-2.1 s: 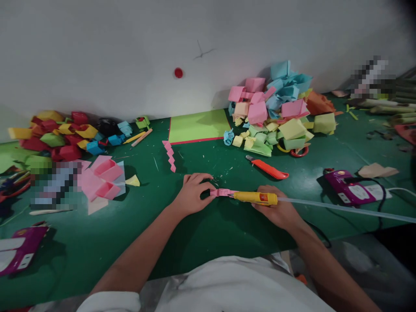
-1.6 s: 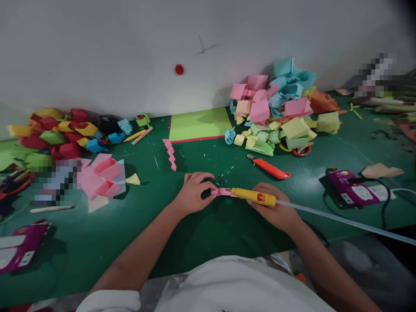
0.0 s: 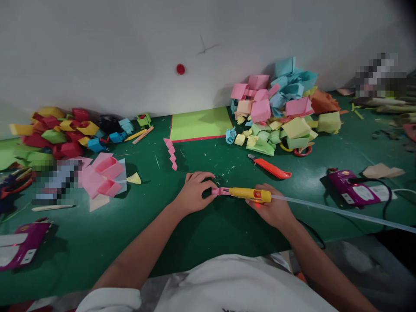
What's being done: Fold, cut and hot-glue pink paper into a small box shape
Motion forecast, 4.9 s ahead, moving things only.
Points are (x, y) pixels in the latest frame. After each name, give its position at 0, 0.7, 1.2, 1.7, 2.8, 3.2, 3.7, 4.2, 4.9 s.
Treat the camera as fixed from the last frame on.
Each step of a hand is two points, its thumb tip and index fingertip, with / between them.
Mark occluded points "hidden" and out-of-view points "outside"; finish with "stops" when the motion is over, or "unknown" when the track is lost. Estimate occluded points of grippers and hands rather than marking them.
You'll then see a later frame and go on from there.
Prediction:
yellow hot glue gun: (252, 194) (253, 193) (253, 193) (252, 193) (260, 194) (260, 195) (259, 197) (263, 198) (264, 198)
right hand: (248, 198)/(257, 202) (246, 197)/(252, 197) (247, 195)/(255, 199) (248, 196)/(256, 200) (256, 198)/(262, 200) (256, 199)/(264, 203) (255, 199)/(265, 206) (260, 200)/(269, 207) (261, 197)/(268, 204)

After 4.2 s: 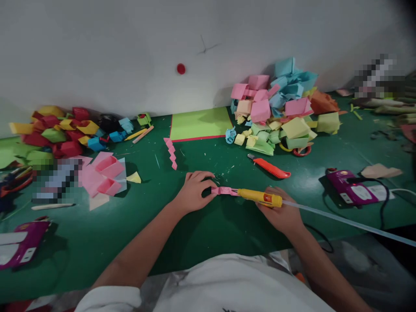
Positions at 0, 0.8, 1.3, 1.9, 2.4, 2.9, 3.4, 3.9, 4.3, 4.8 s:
yellow hot glue gun: (262, 198) (263, 197) (291, 186) (330, 179) (310, 186) (310, 181) (313, 183) (317, 184) stops
small folded pink paper strip: (226, 191) (226, 191) (226, 191) (227, 191) (226, 190) (226, 191) (226, 191) (226, 191) (226, 191) (231, 177)
pink origami box: (110, 186) (110, 186) (110, 186) (110, 186) (110, 186) (110, 186) (112, 185) (103, 186) (135, 185) (210, 187)
left hand: (215, 193)/(216, 190) (214, 193)/(216, 190) (215, 193)/(216, 190) (215, 192)/(216, 190) (214, 192)/(216, 190) (204, 177)/(205, 176) (127, 183)/(108, 173) (117, 186)/(100, 182) (145, 185)/(138, 184) (215, 183)/(214, 184)
right hand: (260, 199)/(268, 207) (261, 197)/(267, 204) (284, 190)/(287, 187) (314, 182)/(327, 179) (306, 192)/(311, 181) (314, 186)/(311, 178) (318, 187)/(317, 179) (245, 197)/(241, 184) (233, 196)/(230, 192) (234, 185)/(234, 183)

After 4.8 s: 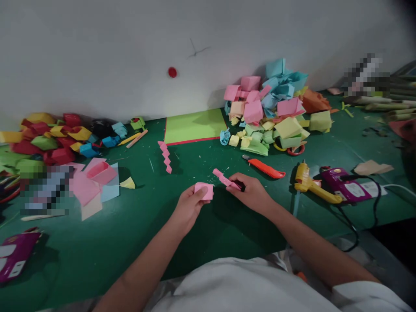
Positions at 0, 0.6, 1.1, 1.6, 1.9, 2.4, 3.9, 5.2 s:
small folded pink paper strip: (226, 180) (224, 182) (218, 189) (216, 189) (214, 188) (214, 190) (221, 202) (226, 212)
pink origami box: (204, 192) (213, 194) (218, 198) (217, 198) (216, 198) (214, 198) (216, 196) (220, 202)
left hand: (208, 187)/(209, 188) (214, 192)/(216, 189) (214, 192)/(219, 190) (211, 192)/(220, 192) (210, 191)/(217, 192) (210, 192)/(214, 191) (211, 202)/(215, 205) (220, 210)/(224, 213)
right hand: (229, 188)/(229, 186) (229, 186)/(227, 186) (229, 189)/(222, 190) (228, 190)/(220, 191) (233, 188)/(216, 188) (234, 196)/(215, 196) (238, 201)/(220, 204) (226, 213)/(216, 184)

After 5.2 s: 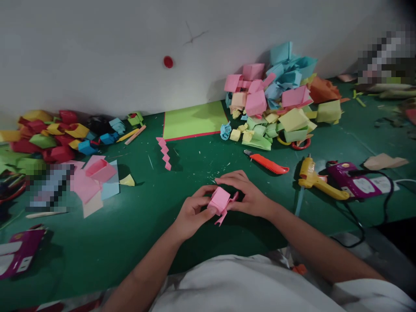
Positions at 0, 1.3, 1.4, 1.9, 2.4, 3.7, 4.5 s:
pink origami box: (219, 200) (218, 195) (218, 195) (218, 196) (218, 200) (218, 199) (214, 193)
left hand: (219, 209)/(224, 212) (220, 203)/(221, 193) (221, 203)/(221, 194) (222, 207)/(225, 207) (225, 212)/(227, 215) (221, 206)/(221, 211) (220, 204)/(217, 206)
right hand: (226, 211)/(215, 182) (222, 205)/(214, 183) (223, 204)/(215, 184) (223, 202)/(217, 184) (225, 204)/(217, 186) (222, 209)/(213, 185) (221, 205)/(216, 180)

